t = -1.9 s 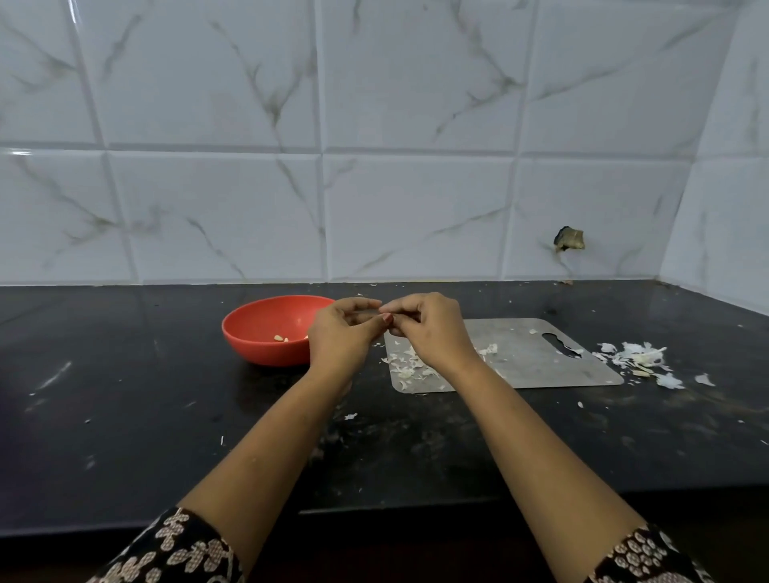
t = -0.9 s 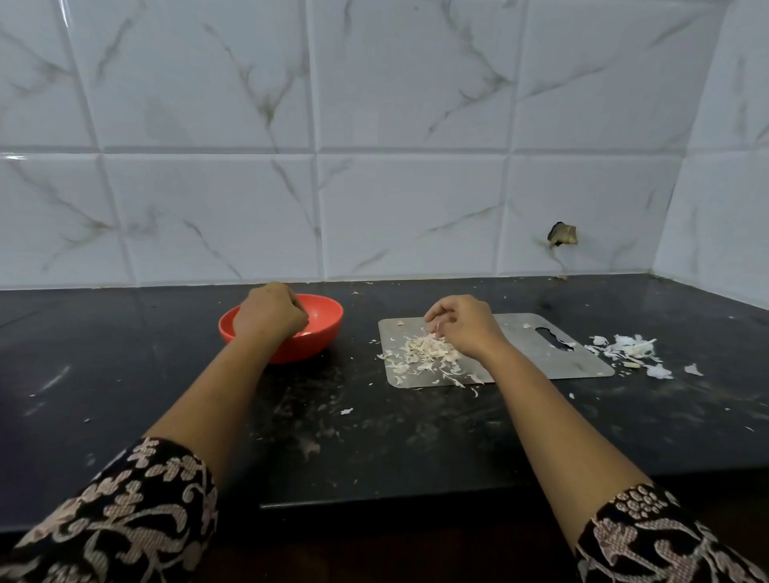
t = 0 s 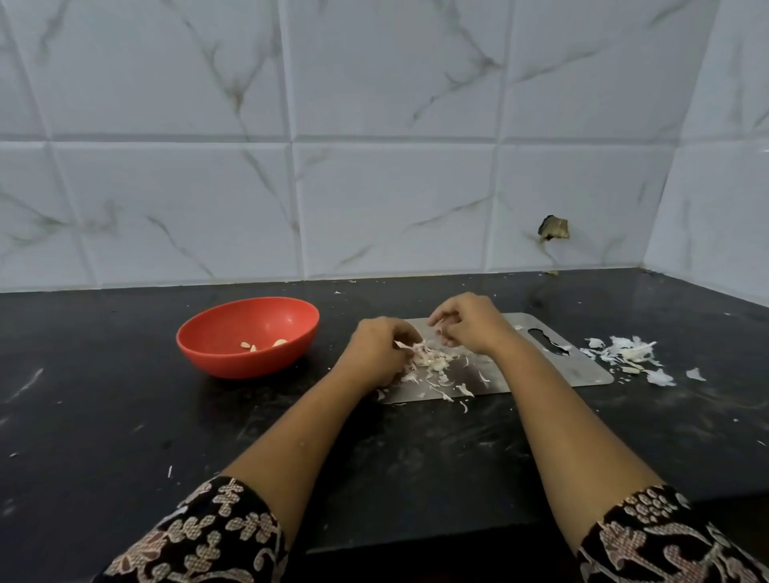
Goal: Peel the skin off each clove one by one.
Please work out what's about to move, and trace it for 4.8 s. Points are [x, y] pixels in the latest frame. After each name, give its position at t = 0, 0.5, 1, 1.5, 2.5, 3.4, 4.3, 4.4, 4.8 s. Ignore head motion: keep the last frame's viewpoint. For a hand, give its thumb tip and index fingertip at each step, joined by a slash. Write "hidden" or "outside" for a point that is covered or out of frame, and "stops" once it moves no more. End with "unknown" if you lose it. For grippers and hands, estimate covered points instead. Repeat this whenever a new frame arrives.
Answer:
garlic clove: [405, 346] [409, 319] [400, 319] [396, 310] [390, 301] [390, 305] [399, 314] stops
left hand: [410, 349]/[420, 341] [410, 317]/[411, 318] [385, 315]/[385, 333] [384, 301]/[382, 308] [381, 290]/[387, 316] [385, 291]/[393, 308] [395, 306]/[392, 311] [396, 306]/[390, 310] [392, 309]/[394, 318]
right hand: [448, 326]/[431, 327] [410, 317]/[411, 313] [403, 314]/[395, 326] [401, 309]/[393, 319] [391, 297]/[388, 317] [394, 301]/[394, 317] [396, 320]/[392, 314] stops

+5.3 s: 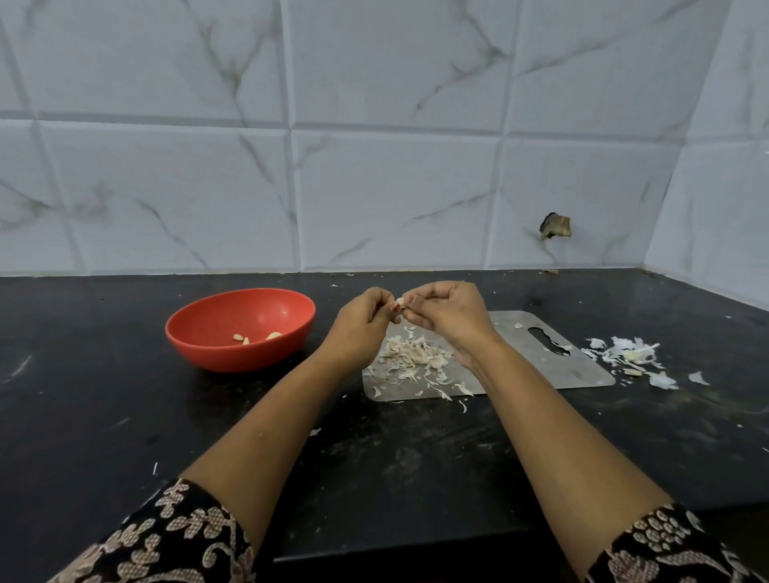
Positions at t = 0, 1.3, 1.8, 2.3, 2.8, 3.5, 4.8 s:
left hand: [393, 301]/[397, 314] [386, 315]/[397, 320] [385, 308]/[394, 314] [371, 305]/[378, 310] [396, 302]/[393, 317] [378, 298]/[379, 322] [381, 290]/[385, 310]
right hand: [405, 300]/[402, 301] [397, 310]/[393, 306] [398, 302]/[390, 302] [403, 303]/[397, 302] [402, 302]/[395, 298] [387, 302]/[391, 324] [394, 297]/[389, 305]

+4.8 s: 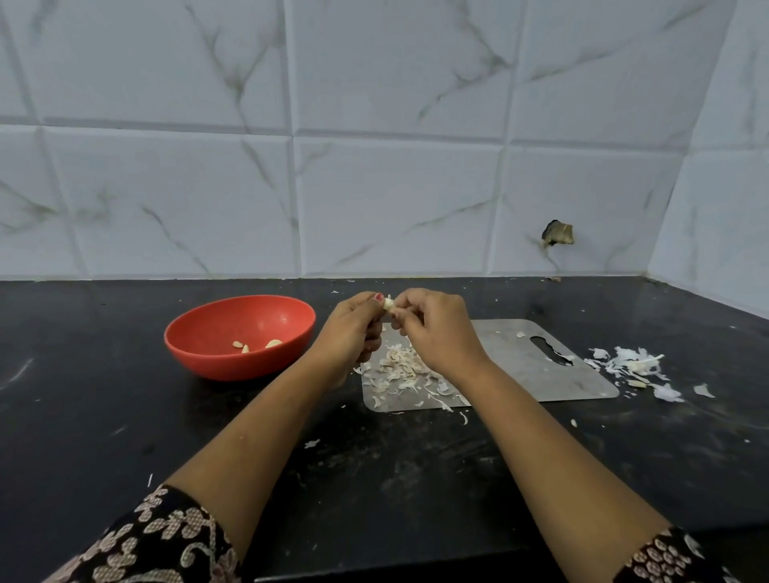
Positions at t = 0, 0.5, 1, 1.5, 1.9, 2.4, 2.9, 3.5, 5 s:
garlic clove: [388, 303] [391, 311] [382, 299] [395, 320] [396, 321] [399, 314] [395, 315] [411, 325] [402, 321]
left hand: [381, 298]/[385, 319] [384, 306]/[388, 327] [375, 298]/[383, 313] [391, 315]/[393, 321] [388, 319]/[393, 324] [397, 317]/[401, 328] [393, 322]/[395, 331] [391, 328]/[388, 329] [393, 323]/[399, 331]
right hand: [394, 305]/[389, 314] [402, 315]/[390, 319] [409, 307]/[397, 317] [413, 329]/[394, 331] [410, 323]/[404, 321] [401, 313]/[398, 309] [400, 314]/[399, 314] [414, 317]/[411, 331] [404, 324]/[399, 313]

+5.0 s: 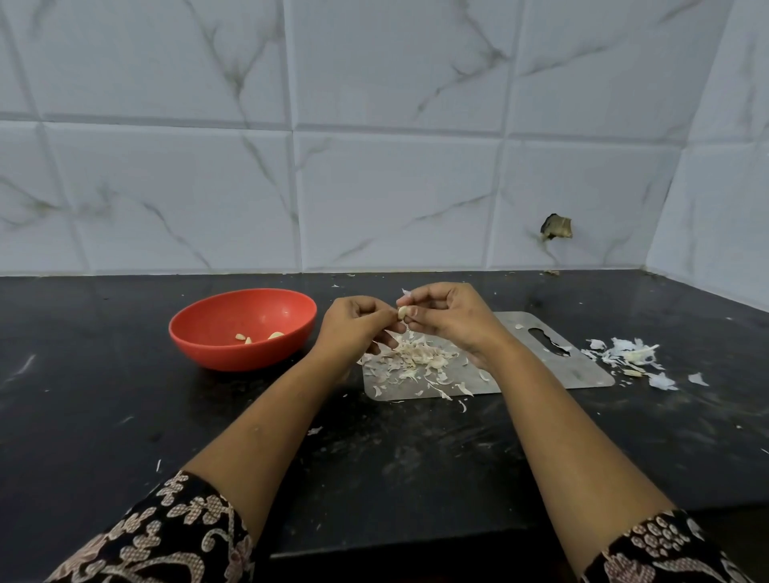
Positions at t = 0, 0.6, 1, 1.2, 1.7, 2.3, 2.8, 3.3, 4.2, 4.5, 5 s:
garlic clove: [402, 313] [402, 303] [407, 305] [404, 308] [394, 313] [399, 309] [369, 299] hidden hidden hidden hidden
pile of white papery garlic skins: [631, 355] [631, 355] [631, 355] [631, 355] [631, 355] [631, 355] [631, 355] [631, 355] [627, 360] [603, 352] [578, 347]
left hand: [394, 315]/[399, 322] [399, 307]/[396, 302] [408, 315]/[401, 301] [401, 310]/[398, 306] [390, 314]/[390, 312] [395, 314]/[396, 313] [314, 284]/[316, 279] [209, 311]/[221, 304] [505, 330]/[517, 326] [570, 341]/[586, 338] [545, 339]/[558, 338]
right hand: [404, 316]/[399, 305] [403, 307]/[402, 295] [404, 306]/[403, 299] [407, 306]/[401, 304] [427, 319]/[419, 320] [403, 310]/[396, 305] [375, 300]/[368, 291] [279, 313]/[252, 324] [633, 345]/[652, 337] [587, 341]/[607, 321] [584, 333]/[590, 342]

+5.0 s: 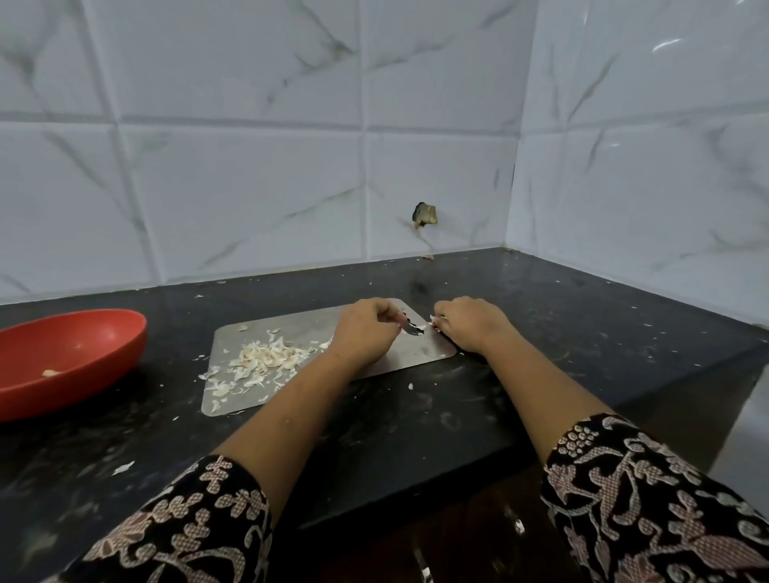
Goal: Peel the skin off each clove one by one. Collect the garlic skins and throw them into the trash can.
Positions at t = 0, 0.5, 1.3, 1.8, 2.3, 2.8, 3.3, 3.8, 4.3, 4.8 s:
pile of beige garlic skin shreds: [261, 362] [261, 362] [261, 362] [261, 362] [292, 360] [286, 363] [292, 365] [290, 365] [288, 366] [282, 338]
pile of white papery garlic skins: [435, 325] [336, 341] [334, 343] [334, 343] [341, 344] [321, 353] [323, 353] [321, 352] [318, 354] [310, 343]
left hand: [394, 323]/[406, 320] [283, 307]/[296, 298] [250, 326]/[251, 325] [243, 322]/[240, 322] [283, 300]/[280, 303] [280, 310]/[270, 314] [305, 276]/[312, 291] [302, 285]/[306, 295] [309, 286]/[310, 290] [263, 285]/[269, 302]
right hand: [436, 311]/[445, 318] [329, 316]/[343, 336] [437, 336]/[427, 314] [432, 323]/[423, 325] [350, 310]/[360, 315] [333, 278]/[344, 290] [325, 278]/[327, 289] [438, 335]/[425, 343] [420, 326]/[414, 327] [428, 326]/[421, 327]

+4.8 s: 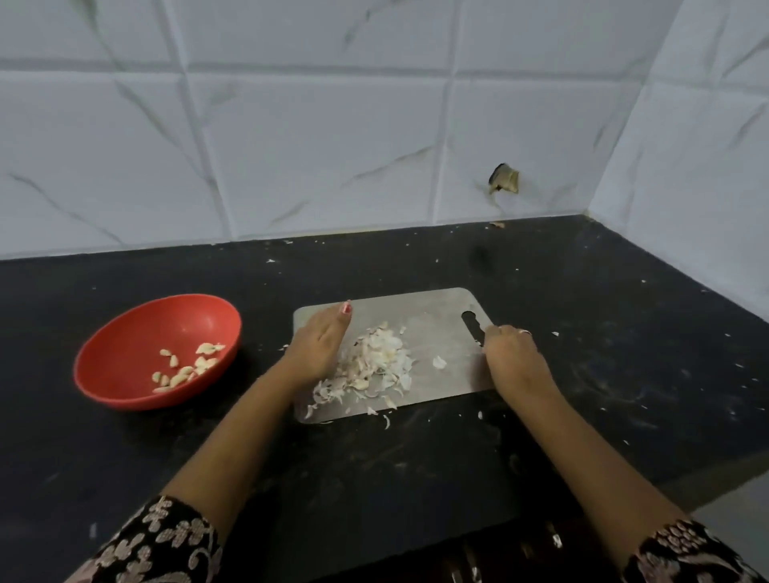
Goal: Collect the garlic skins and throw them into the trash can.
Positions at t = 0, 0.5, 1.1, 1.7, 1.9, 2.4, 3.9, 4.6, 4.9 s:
pile of beige garlic skin shreds: [369, 364] [365, 363] [344, 373] [328, 395] [346, 381] [314, 377] [297, 360] [295, 366] [257, 414]
pile of white papery garlic skins: [387, 351] [380, 343] [342, 357] [324, 383] [345, 367] [311, 368] [295, 355] [293, 360] [252, 405]
left hand: [350, 303]/[348, 300] [312, 370]/[277, 345] [316, 333]/[295, 337] [302, 372]/[293, 353] [323, 362]/[318, 346] [271, 332]/[285, 325] [284, 330]/[307, 311] [267, 334]/[291, 316] [219, 379]/[250, 356]
right hand: [502, 341]/[492, 336] [411, 327]/[401, 316] [353, 336]/[346, 318] [319, 376]/[310, 361] [353, 357]/[358, 339] [289, 397]/[315, 344] [290, 326]/[284, 327] [305, 330]/[282, 322] [261, 369]/[231, 370]

